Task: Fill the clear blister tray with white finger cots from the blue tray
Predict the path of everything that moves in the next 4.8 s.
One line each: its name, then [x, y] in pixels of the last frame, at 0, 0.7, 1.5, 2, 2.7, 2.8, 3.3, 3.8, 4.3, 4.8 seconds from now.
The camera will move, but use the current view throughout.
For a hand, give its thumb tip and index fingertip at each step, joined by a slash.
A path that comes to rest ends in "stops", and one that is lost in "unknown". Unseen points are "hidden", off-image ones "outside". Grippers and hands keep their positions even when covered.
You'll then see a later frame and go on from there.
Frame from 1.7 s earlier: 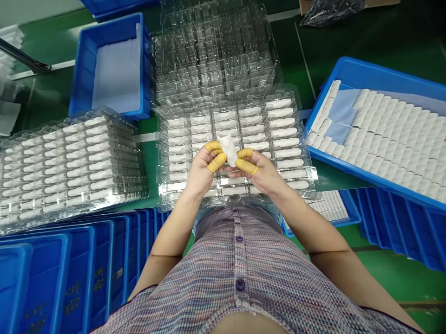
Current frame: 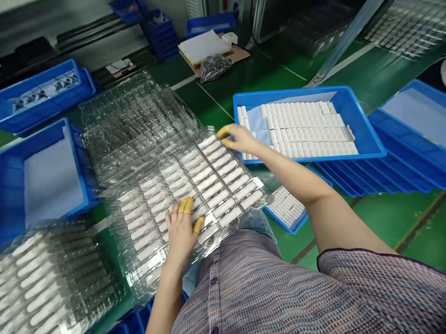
right hand: [223, 142]/[216, 138] [253, 147]/[248, 128] [244, 149]/[241, 129] [253, 128]/[262, 129] [251, 136]/[253, 130] [252, 139]/[252, 129] [247, 147]/[242, 130] [245, 146]/[241, 131] [250, 148]/[244, 133] [254, 146]/[246, 134]

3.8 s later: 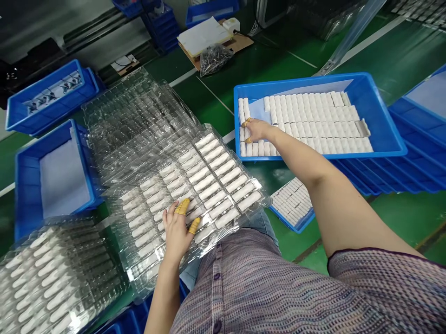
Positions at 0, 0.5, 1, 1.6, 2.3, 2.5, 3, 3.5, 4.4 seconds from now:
bunch of white finger cots: [247, 133] [251, 133] [255, 134] [257, 114] [249, 119] [250, 116] [247, 108] [247, 104] [153, 216]
left hand: [196, 216]/[188, 202] [196, 216]/[188, 202] [197, 217]/[189, 202] [195, 218]/[188, 202] [195, 217]/[187, 202] [196, 218]/[188, 203] [194, 219]/[188, 204] [195, 218]/[189, 204] [177, 224]/[173, 209]
right hand: [247, 143]/[243, 127] [252, 145]/[247, 129] [256, 143]/[249, 130] [253, 125]/[251, 109] [249, 133]/[243, 115] [250, 127]/[246, 111] [249, 118]/[244, 104] [244, 114]/[243, 98] [157, 223]/[150, 209]

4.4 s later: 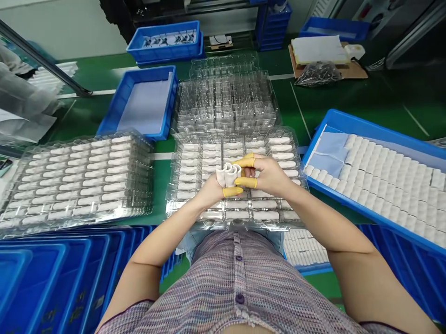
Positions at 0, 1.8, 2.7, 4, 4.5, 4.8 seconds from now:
bunch of white finger cots: [229, 175] [224, 188] [207, 171] stops
white finger cot: hidden hidden [226, 168] [244, 175] [257, 154] [259, 157]
left hand: [246, 194]/[240, 180] [221, 200]/[232, 173] [229, 175]/[219, 172] [205, 161]/[211, 164] [212, 164]/[216, 163] [212, 164]/[212, 163]

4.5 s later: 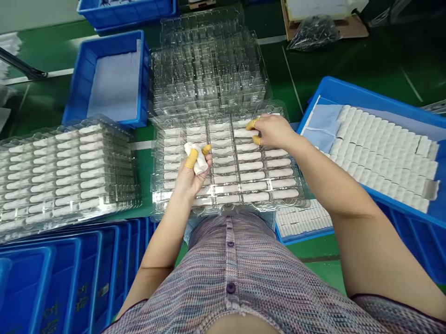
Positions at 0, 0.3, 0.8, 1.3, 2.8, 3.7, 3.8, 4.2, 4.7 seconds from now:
white finger cot: hidden hidden hidden [217, 154] [245, 129] stops
white finger cot: hidden hidden hidden hidden hidden [210, 158] [212, 157] [211, 163] [230, 139]
left hand: [196, 149]/[200, 147] [196, 149]/[196, 148] [199, 152]/[200, 147] [216, 157]/[206, 156] [211, 159]/[207, 156] [208, 153]/[204, 151] [209, 154]/[205, 148] [210, 153]/[211, 142] [189, 138]/[198, 146]
right hand: [257, 137]/[249, 131] [260, 139]/[252, 133] [235, 145]/[231, 143] [216, 167]/[226, 164] [225, 147]/[222, 144] [213, 171]/[220, 161] [214, 168]/[222, 163] [219, 166]/[223, 161] [236, 145]/[238, 139]

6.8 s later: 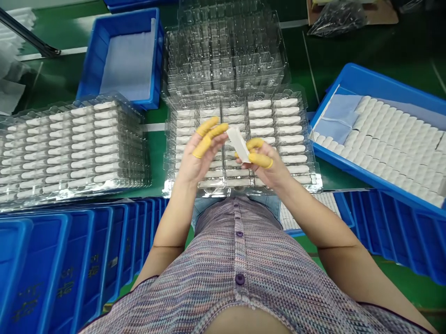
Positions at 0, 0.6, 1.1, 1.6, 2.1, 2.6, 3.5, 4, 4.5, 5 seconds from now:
bunch of white finger cots: [238, 145] [235, 179] hidden hidden hidden hidden hidden hidden hidden hidden
bunch of white finger cots: hidden hidden [316, 139] [312, 135] [315, 123] [313, 133] [315, 132] [332, 107] [323, 109] [336, 91]
left hand: [211, 138]/[214, 123] [235, 174]/[236, 159] [233, 178]/[237, 163] [232, 177]/[236, 163] [232, 177]/[236, 163] [232, 178]/[236, 163] [232, 178]/[236, 164] [231, 178]/[235, 164] stops
right hand: [243, 159]/[243, 152] [239, 183]/[238, 186] [316, 141]/[323, 124] [307, 140]/[310, 130] [303, 133]/[314, 115] [303, 141]/[313, 125] [304, 142]/[313, 121] [319, 120]/[338, 94] [313, 122]/[322, 99] [324, 104]/[339, 80]

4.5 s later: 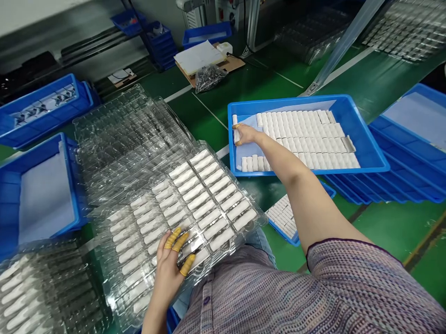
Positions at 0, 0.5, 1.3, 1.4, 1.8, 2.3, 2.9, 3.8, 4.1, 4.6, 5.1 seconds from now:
bunch of white finger cots: [236, 135] [236, 119] [239, 118] [237, 120] [181, 226] [135, 258] [141, 253] [143, 249] [157, 234] [141, 249] [119, 265]
left hand: [188, 252]/[186, 234] [188, 253]/[186, 236] [190, 251]/[188, 234] [190, 254]/[185, 235] [151, 235]/[179, 218] [155, 254]/[148, 240] [160, 242]/[151, 234] [93, 282]/[127, 235] [57, 278]/[112, 231] [147, 259]/[161, 230] [132, 269]/[138, 250]
right hand: [237, 147]/[231, 128] [235, 130]/[233, 111] [235, 127]/[237, 111] [231, 130]/[233, 112] [192, 240]/[157, 224] [162, 258]/[115, 240] [135, 274]/[115, 269] [143, 234]/[142, 235] [136, 232]/[141, 236] [121, 242]/[128, 229] [143, 273]/[150, 251]

